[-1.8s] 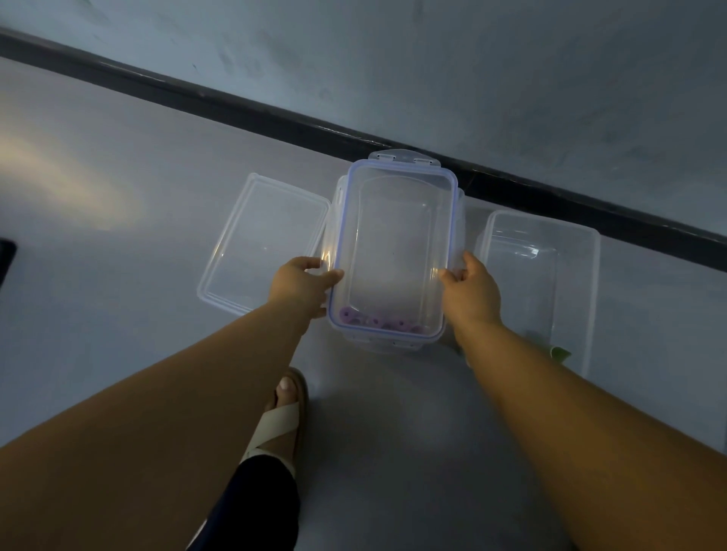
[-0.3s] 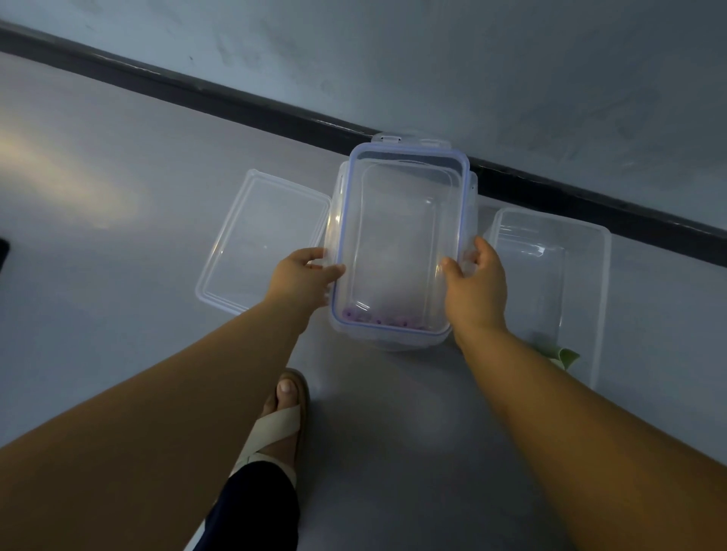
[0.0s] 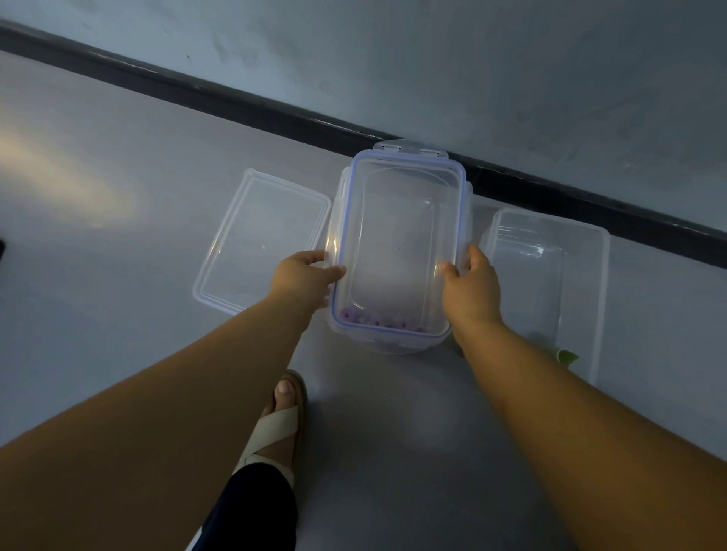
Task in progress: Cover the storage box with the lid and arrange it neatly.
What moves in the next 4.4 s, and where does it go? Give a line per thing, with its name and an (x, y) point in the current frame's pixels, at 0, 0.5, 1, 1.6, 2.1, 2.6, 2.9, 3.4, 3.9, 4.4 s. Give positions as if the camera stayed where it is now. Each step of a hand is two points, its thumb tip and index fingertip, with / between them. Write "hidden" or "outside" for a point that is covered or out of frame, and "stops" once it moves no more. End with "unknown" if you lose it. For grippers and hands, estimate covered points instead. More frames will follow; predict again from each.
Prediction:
left hand: (344, 268)/(329, 255) (346, 257)/(329, 247) (342, 249)/(325, 240) (342, 260)/(325, 250) (340, 260)/(331, 252) (348, 264)/(337, 257) (348, 260)/(337, 240) (354, 212)/(346, 207) (354, 245)/(337, 239) (345, 251)/(337, 250)
right hand: (447, 258)/(473, 238) (451, 255)/(472, 238) (456, 250)/(460, 240) (453, 262)/(469, 239) (450, 261)/(458, 256) (435, 266)/(447, 255) (437, 267)/(444, 264) (438, 266)/(445, 262) (440, 266)/(449, 256) (441, 227)/(445, 190)

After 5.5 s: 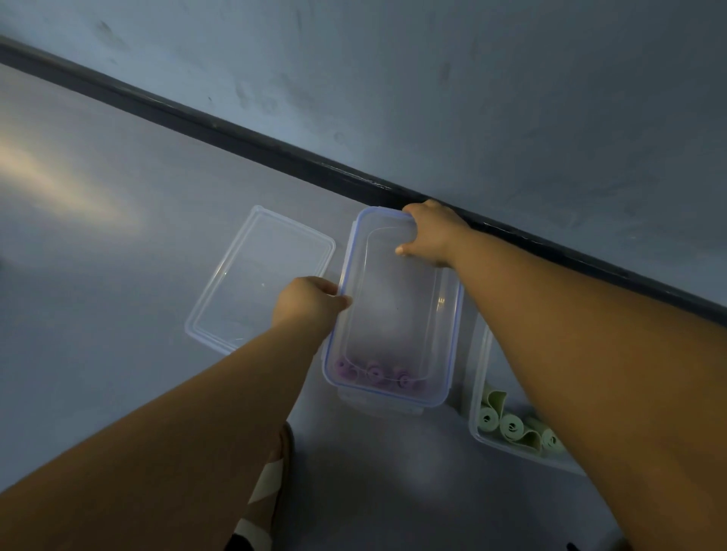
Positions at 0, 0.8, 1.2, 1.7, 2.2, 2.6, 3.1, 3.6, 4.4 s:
plain clear lid: (261, 284) (261, 284) (261, 284) (261, 284) (261, 284) (261, 284) (261, 284) (264, 284) (196, 215)
left hand: (353, 296)/(341, 293) (352, 295)/(341, 291) (351, 295)/(340, 291) (347, 308)/(332, 296) (347, 325)/(334, 320) (343, 324)/(334, 317) (342, 324)/(336, 322) (247, 355)/(231, 322) (171, 236)/(194, 236)
right hand: (394, 248)/(404, 210) (359, 409)/(385, 328) (369, 396)/(381, 327) (367, 399)/(382, 327) (370, 393)/(381, 325) (378, 399)/(381, 327) (361, 401)/(379, 329) (275, 317)/(287, 324) (188, 289)/(175, 270)

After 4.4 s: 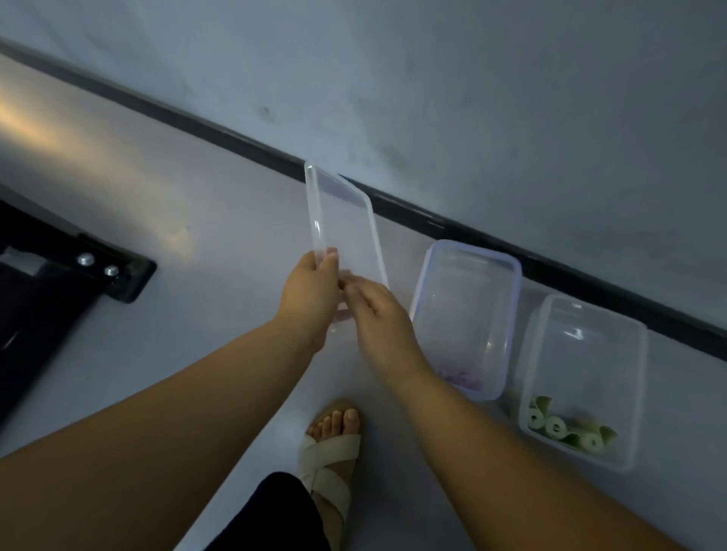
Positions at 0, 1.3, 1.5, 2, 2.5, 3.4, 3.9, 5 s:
plain clear lid: (344, 239) (585, 371) (582, 371) (582, 373) (581, 373) (586, 377) (582, 376) (578, 379)
left hand: (334, 251)/(342, 252) (547, 360)/(523, 344) (548, 362)/(524, 346) (548, 368)/(526, 349) (547, 371)/(523, 356) (535, 412)/(539, 423) (536, 413)/(521, 411) (536, 350)/(521, 345)
right hand: (348, 284)/(334, 273) (639, 410)/(642, 388) (636, 408)/(640, 388) (625, 413)/(632, 402) (627, 415)/(633, 405) (632, 459)/(612, 443) (629, 461)/(621, 438) (638, 374)/(628, 394)

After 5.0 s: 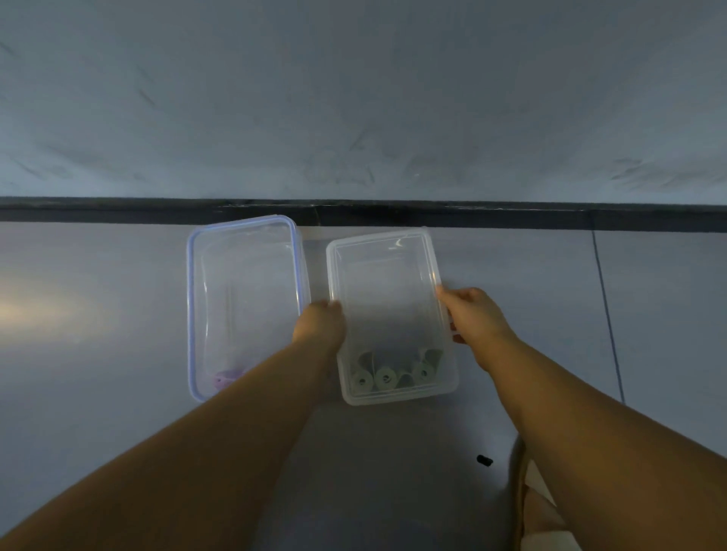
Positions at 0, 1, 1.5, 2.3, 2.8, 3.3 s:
plain clear lid: (390, 315) (389, 314) (391, 311) (397, 294) (401, 279) (401, 279)
clear box with green rolls: (390, 322) (389, 320) (391, 317) (397, 302) (400, 285) (400, 285)
left hand: (332, 307)/(329, 305) (331, 245)/(335, 255) (339, 247)/(323, 255) (348, 355)/(356, 342) (353, 367)/(360, 370) (201, 365)/(196, 353)
right hand: (436, 285)/(437, 307) (436, 238)/(437, 264) (441, 227)/(437, 249) (439, 360)/(442, 352) (444, 351)/(434, 370) (285, 363)/(301, 356)

